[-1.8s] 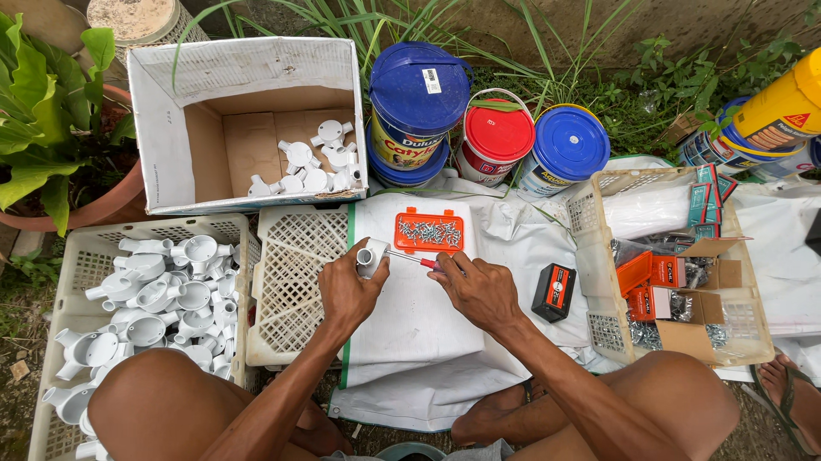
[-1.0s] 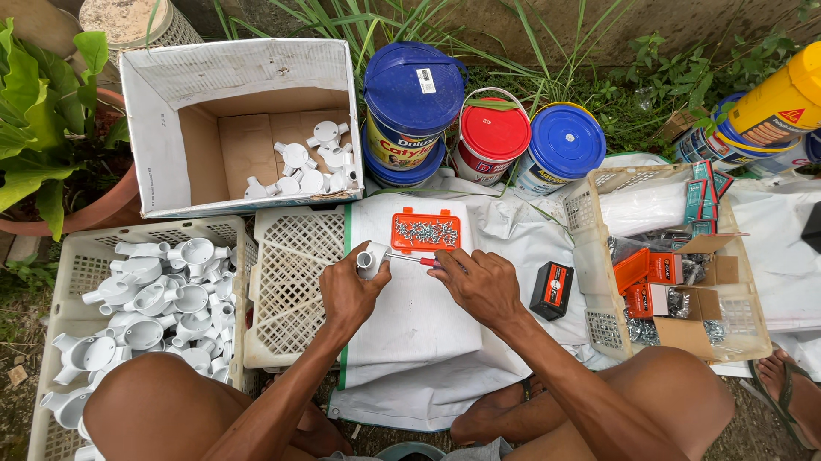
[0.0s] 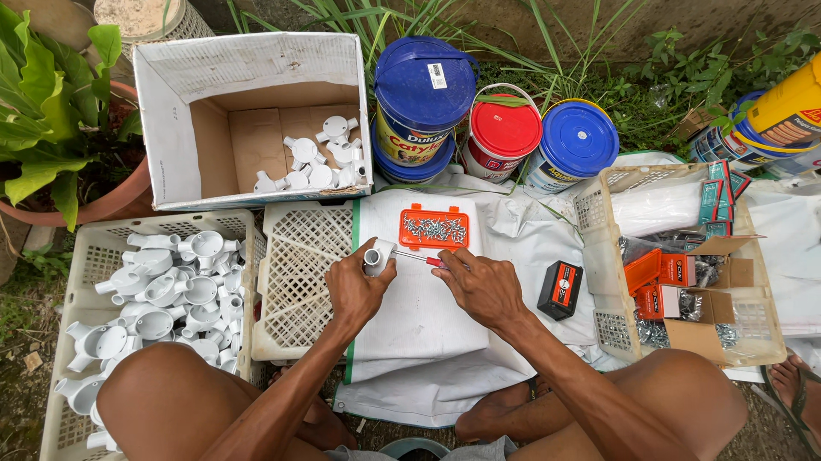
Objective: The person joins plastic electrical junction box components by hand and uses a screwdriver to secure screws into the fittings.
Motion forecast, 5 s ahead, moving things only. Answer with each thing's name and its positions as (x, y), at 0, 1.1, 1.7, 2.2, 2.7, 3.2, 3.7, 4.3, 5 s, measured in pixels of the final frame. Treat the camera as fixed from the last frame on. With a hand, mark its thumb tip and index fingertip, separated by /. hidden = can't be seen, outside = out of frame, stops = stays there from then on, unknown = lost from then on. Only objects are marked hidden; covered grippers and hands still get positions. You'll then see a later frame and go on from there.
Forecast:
white plastic junction box with lid: (378, 256) (382, 261) (384, 260) (378, 253) (377, 257) (378, 260) (358, 239) (300, 151) (333, 163)
red and blue screwdriver: (435, 261) (434, 271) (439, 274) (432, 260) (430, 266) (431, 269) (427, 253) (421, 288) (438, 292)
left hand: (393, 264)/(376, 243) (394, 270)/(379, 244) (397, 270)/(383, 243) (393, 262)/(378, 238) (392, 265)/(377, 239) (391, 268)/(376, 243) (375, 245)/(357, 224) (318, 150)/(300, 144) (335, 157)/(328, 146)
right hand: (437, 268)/(441, 254) (438, 276)/(431, 266) (442, 268)/(433, 281) (438, 269)/(423, 256) (437, 268)/(426, 261) (438, 270)/(424, 264) (432, 259)/(424, 250) (432, 301)/(427, 286) (435, 307)/(437, 285)

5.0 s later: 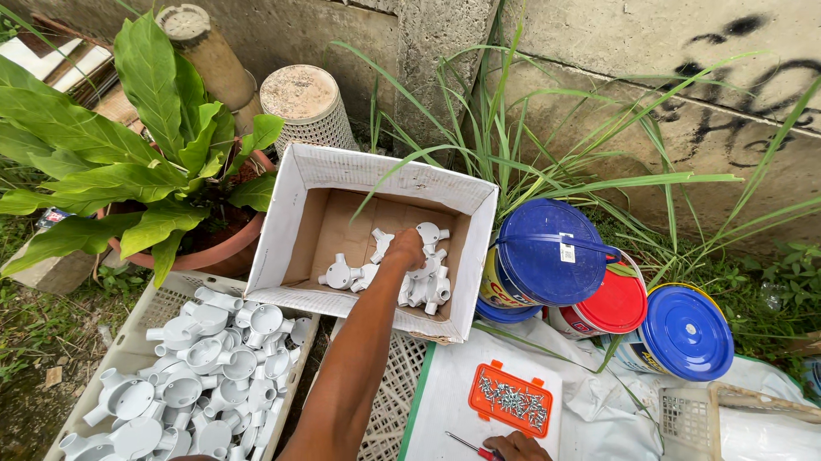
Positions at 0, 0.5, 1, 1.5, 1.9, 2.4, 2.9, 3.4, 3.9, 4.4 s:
red and blue screwdriver: (485, 453) (487, 452) outside outside (486, 457) outside outside (500, 437) (498, 443) (503, 446)
white three-way junction box body: hidden hidden hidden hidden hidden hidden (424, 444) (459, 439) stops
left hand: (422, 269)/(418, 254) (398, 260)/(403, 243) (237, 341)/(237, 350) (229, 382)/(223, 348) (246, 359)/(238, 349) (255, 391)/(267, 370) (392, 456)/outside (427, 445)/(433, 460) (423, 446)/(428, 455) (291, 387)/(301, 387)
right hand: outside/(485, 442) outside/(489, 433) outside outside outside outside outside outside/(518, 445) outside/(524, 442) (531, 442)/(541, 441)

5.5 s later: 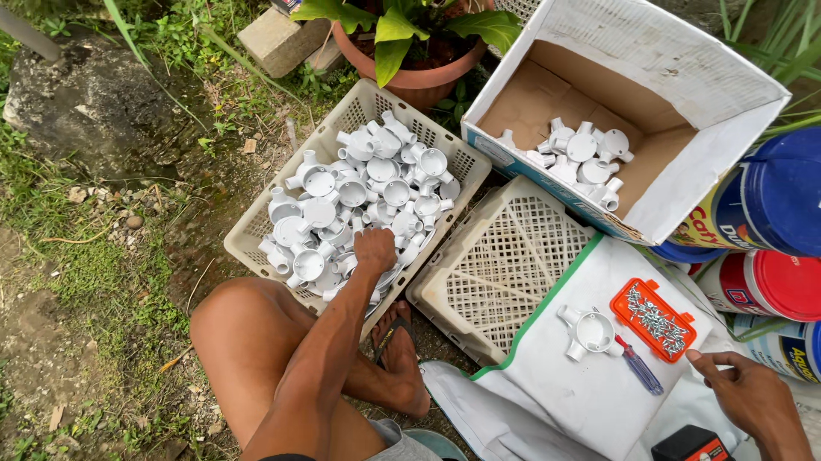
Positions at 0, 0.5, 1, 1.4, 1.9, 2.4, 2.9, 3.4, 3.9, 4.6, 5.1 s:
round white junction box lid: hidden (412, 196) (615, 326) (622, 342) (610, 331) stops
left hand: (385, 249)/(386, 242) (402, 187)/(390, 204) (615, 309)/(621, 302) (632, 329)/(636, 323) (598, 333)/(608, 305) (590, 333)/(595, 306) (587, 332)/(593, 306) (588, 333)/(591, 306) (587, 333)/(588, 307) (585, 331)/(586, 307) (593, 334)/(592, 308)
right hand: (690, 345)/(703, 368) (709, 372)/(711, 371) (678, 378)/(677, 357) (644, 352)/(643, 340) (623, 340)/(624, 332) (623, 340)/(622, 330) (629, 340)/(628, 331) (625, 341)/(625, 331) (614, 343)/(621, 322) (613, 343)/(621, 321) (615, 366)/(626, 324)

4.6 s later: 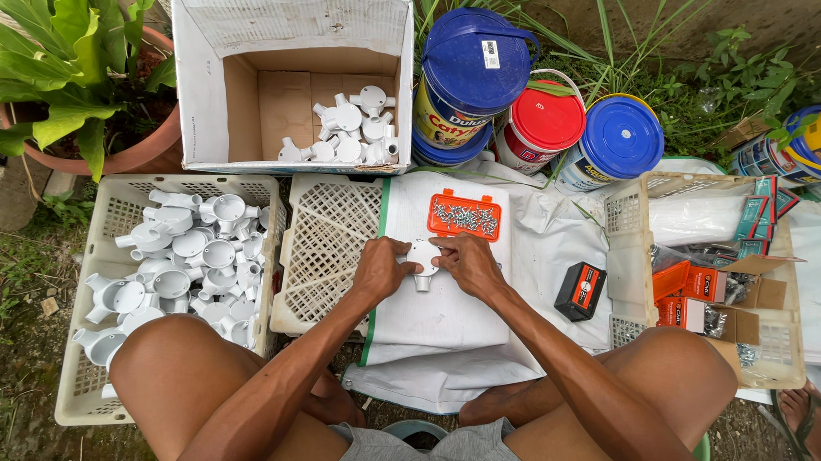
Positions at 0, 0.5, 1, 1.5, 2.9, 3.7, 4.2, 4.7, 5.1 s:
white three-way junction box body: (423, 260) (423, 260) (427, 263) (441, 246) (439, 242) stops
round white junction box lid: (423, 257) (423, 258) (427, 260) (442, 244) (440, 240) (429, 236) stops
left hand: (415, 267)/(407, 247) (416, 266)/(407, 246) (420, 271)/(413, 244) (444, 250)/(436, 244) (439, 248)/(432, 231) (430, 243)/(420, 228) stops
right hand: (437, 262)/(434, 241) (444, 279)/(435, 241) (434, 278)/(426, 240) (445, 265)/(450, 221) (474, 225)/(477, 229) (482, 228)/(481, 225) stops

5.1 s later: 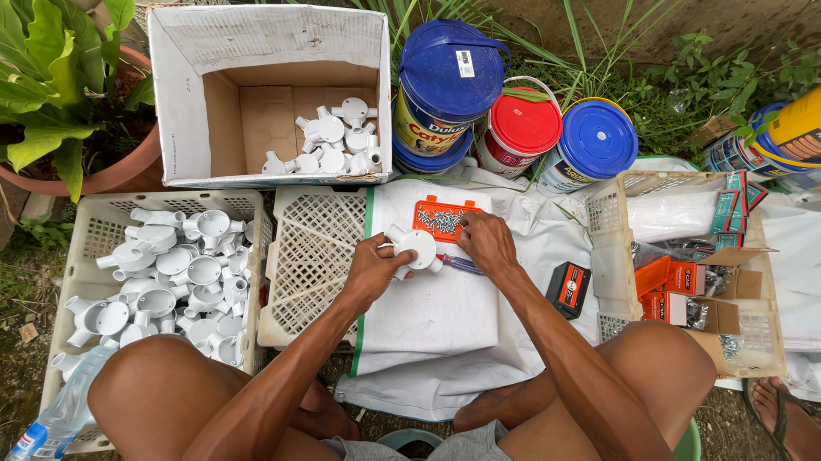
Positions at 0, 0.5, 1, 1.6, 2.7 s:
white three-way junction box body: (417, 251) (413, 250) (415, 249) (431, 253) (442, 263)
round white junction box lid: (417, 248) (414, 248) (417, 247) (432, 251) (443, 261)
left hand: (419, 255)/(408, 241) (414, 253)/(404, 241) (417, 252)/(408, 240) (430, 256)/(422, 243) (445, 268)/(437, 255)
right hand: (465, 232)/(463, 227) (475, 230)/(471, 221) (467, 231)/(461, 226) (464, 237)/(460, 228) (454, 248)/(445, 244)

